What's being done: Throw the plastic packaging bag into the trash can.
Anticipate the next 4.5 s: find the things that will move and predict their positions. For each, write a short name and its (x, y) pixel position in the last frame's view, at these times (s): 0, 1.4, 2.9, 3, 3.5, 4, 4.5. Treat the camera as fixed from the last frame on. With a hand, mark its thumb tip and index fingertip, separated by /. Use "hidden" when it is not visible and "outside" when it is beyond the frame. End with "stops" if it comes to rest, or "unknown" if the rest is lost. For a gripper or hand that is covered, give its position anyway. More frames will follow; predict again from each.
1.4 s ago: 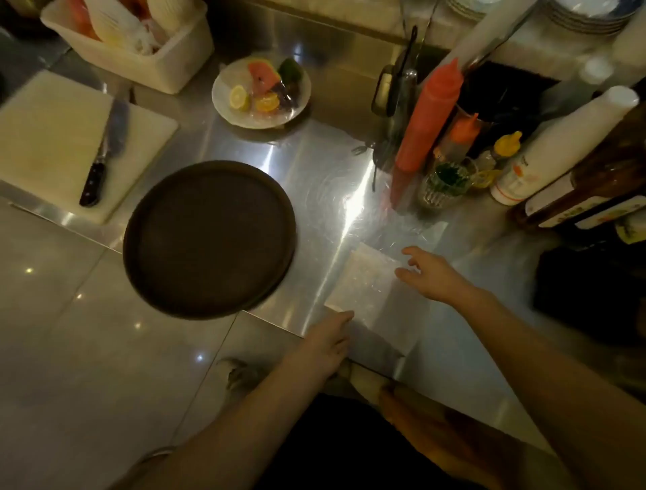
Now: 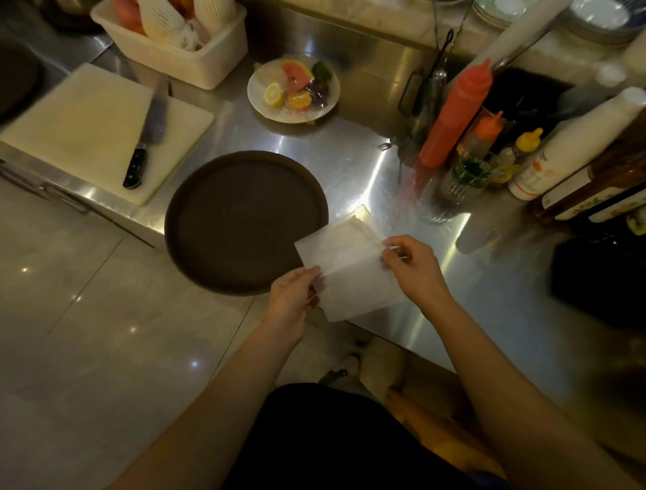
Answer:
clear plastic packaging bag: (350, 265) (14, 279) outside outside outside outside outside
left hand: (318, 269)/(320, 270) outside outside outside outside outside outside
right hand: (387, 249)/(383, 243) (48, 257)/(34, 235) outside outside outside outside outside

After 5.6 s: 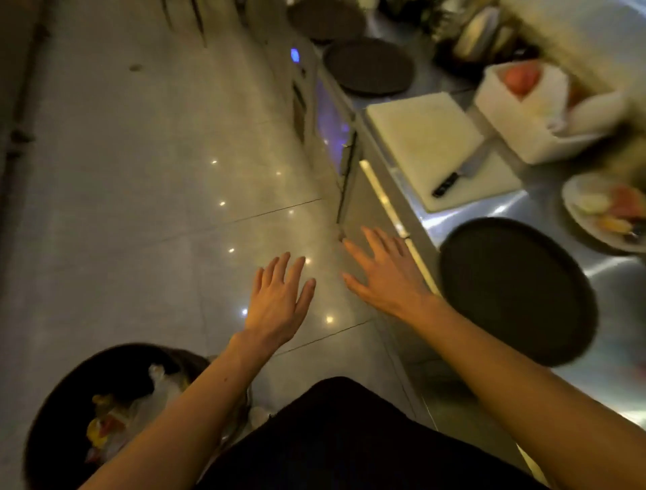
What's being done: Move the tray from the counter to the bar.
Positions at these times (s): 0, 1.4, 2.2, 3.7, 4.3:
round brown serving tray: (518, 290) (518, 290) (513, 284) (451, 174) (318, 127)
left hand: (310, 280)/(300, 259) (483, 250)/(489, 226) (478, 257)/(481, 226) (381, 140)/(367, 119) (249, 106)/(232, 88)
right hand: (345, 272)/(349, 237) (570, 329)/(607, 325) (553, 335)/(588, 339) (520, 173)/(530, 162) (385, 116)/(389, 107)

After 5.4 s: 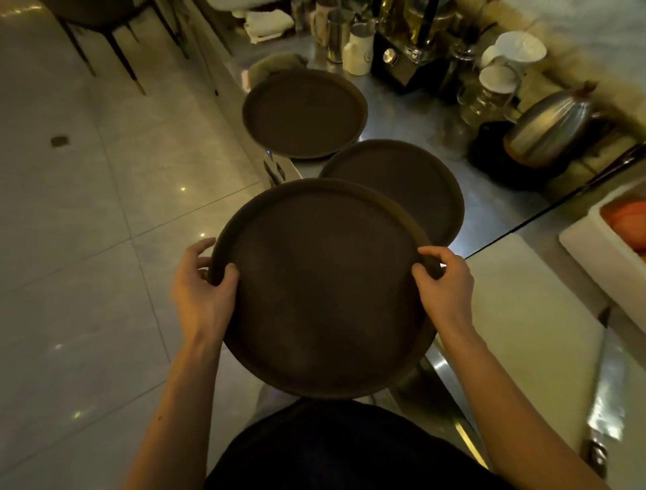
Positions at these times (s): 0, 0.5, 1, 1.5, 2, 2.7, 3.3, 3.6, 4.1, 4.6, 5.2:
round brown serving tray: (325, 288) (291, 238) (338, 222) (379, 204) (392, 202) (386, 203) (385, 206) (384, 207) (403, 214) stops
left hand: (232, 261)/(210, 236) (220, 182)/(210, 159) (281, 172)/(281, 152) (320, 168)/(319, 149) (336, 173)/(335, 155) (341, 177)/(333, 160) (332, 181)/(321, 168) (329, 182)/(320, 170) (300, 143)/(290, 130) (247, 92)/(238, 89) (251, 98)/(241, 99)
right hand: (416, 264)/(419, 248) (381, 247)/(388, 235) (418, 241)/(427, 229) (448, 216)/(463, 205) (451, 213)/(468, 205) (440, 213)/(456, 203) (436, 221)/(461, 211) (435, 221)/(461, 212) (406, 179)/(436, 163) (324, 116)/(348, 96) (326, 113)/(349, 95)

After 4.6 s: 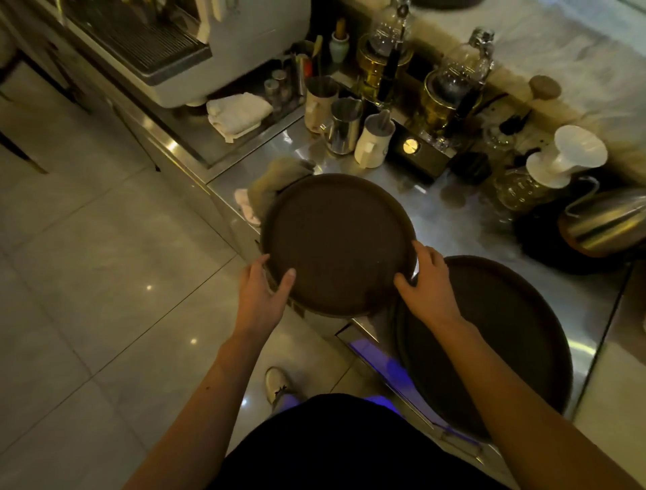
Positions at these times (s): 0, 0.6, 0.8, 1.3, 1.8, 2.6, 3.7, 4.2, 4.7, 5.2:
round brown serving tray: (338, 245) (336, 245) (336, 248) (338, 249) (344, 238) (425, 313) (457, 338) (458, 341) (463, 345) (468, 349)
left hand: (291, 271)/(266, 256) (281, 255)/(256, 248) (291, 246)/(265, 239) (284, 239)/(268, 240) (278, 212)/(269, 202) (364, 251)/(364, 233) (418, 282)/(414, 276) (425, 285)/(418, 275) (432, 294)/(422, 280) (429, 304)/(426, 284)
right hand: (396, 274)/(416, 241) (378, 251)/(396, 220) (385, 246)/(401, 221) (392, 235)/(403, 224) (407, 230)/(423, 220) (507, 363)/(531, 361) (540, 389)/(553, 387) (536, 391)/(551, 392) (548, 404)/(562, 404) (546, 419)/(570, 411)

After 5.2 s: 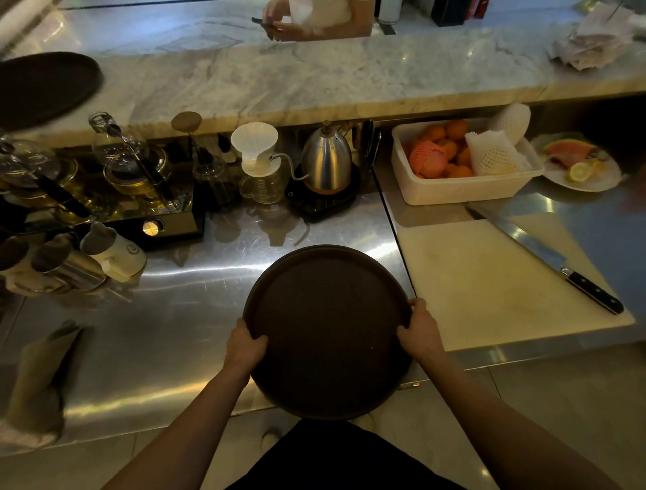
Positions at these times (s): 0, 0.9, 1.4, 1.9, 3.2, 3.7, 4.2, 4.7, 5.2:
round brown serving tray: (328, 331) (327, 327) (326, 326) (330, 334) (95, 438) outside outside outside outside
left hand: (264, 338)/(254, 323) (249, 348)/(246, 324) (255, 339)/(246, 351) (251, 343)/(254, 352) outside outside outside outside outside
right hand: (400, 328)/(407, 306) (403, 325)/(405, 308) (400, 315)/(406, 323) (408, 307)/(413, 313) (248, 377)/(257, 361) (125, 255)/(136, 234) (91, 74)/(104, 64) (37, 1)/(50, 2) (41, 2)/(52, 4)

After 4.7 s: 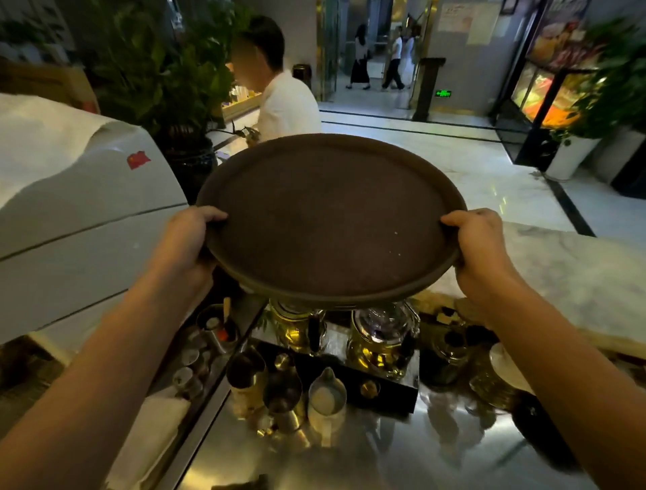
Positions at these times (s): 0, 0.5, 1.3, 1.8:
round brown serving tray: (331, 218) (303, 181) (302, 207) (303, 213)
left hand: (226, 211)/(229, 206) (236, 179)/(237, 179) (246, 209)/(243, 209) (245, 212)/(242, 213)
right hand: (442, 212)/(446, 212) (381, 176)/(385, 177) (361, 206)/(366, 209) (360, 211)/(366, 212)

